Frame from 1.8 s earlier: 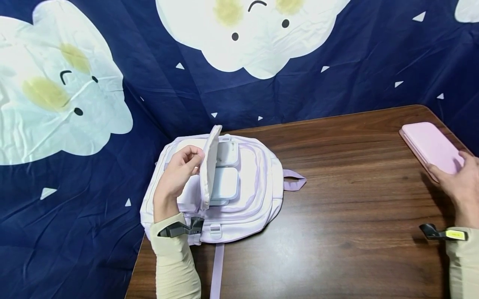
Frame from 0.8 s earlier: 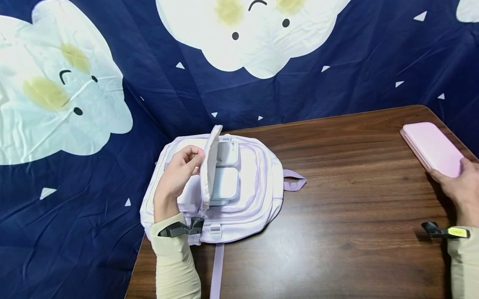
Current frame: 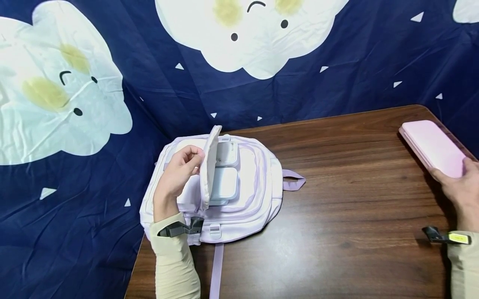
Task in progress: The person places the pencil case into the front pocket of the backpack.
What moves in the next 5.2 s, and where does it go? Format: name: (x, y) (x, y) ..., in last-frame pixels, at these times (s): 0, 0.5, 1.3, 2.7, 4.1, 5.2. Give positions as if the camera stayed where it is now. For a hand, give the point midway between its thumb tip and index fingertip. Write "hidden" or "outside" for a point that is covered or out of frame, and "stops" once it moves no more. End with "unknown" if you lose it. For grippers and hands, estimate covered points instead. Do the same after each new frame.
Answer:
pink pencil case: (433, 149) (429, 145) (421, 137) (414, 132) (373, 131) (345, 134)
right hand: (444, 164) (441, 160) (436, 150) (431, 145) (393, 146) (367, 148)

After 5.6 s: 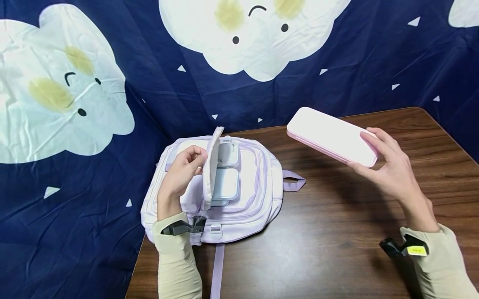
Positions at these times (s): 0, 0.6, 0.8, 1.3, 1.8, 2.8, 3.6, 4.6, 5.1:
pink pencil case: (332, 138) (312, 146) (305, 149) (289, 155) (274, 162) (253, 165) (235, 161) (232, 163) (237, 165)
left hand: (199, 155) (202, 155) (203, 156) (206, 157) (207, 157) (208, 155) (213, 151) (217, 152) (226, 154)
right hand: (352, 151) (330, 155) (322, 158) (305, 163) (290, 169) (267, 170) (241, 163) (251, 175) (241, 175)

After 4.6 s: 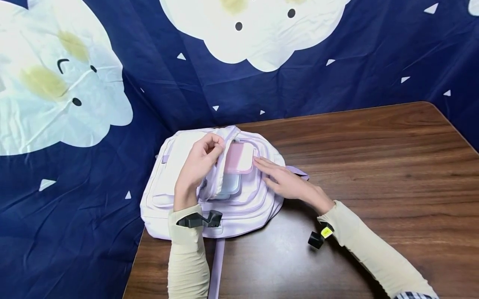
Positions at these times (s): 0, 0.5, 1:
left hand: (217, 146) (227, 148) unknown
right hand: (253, 170) (242, 170) unknown

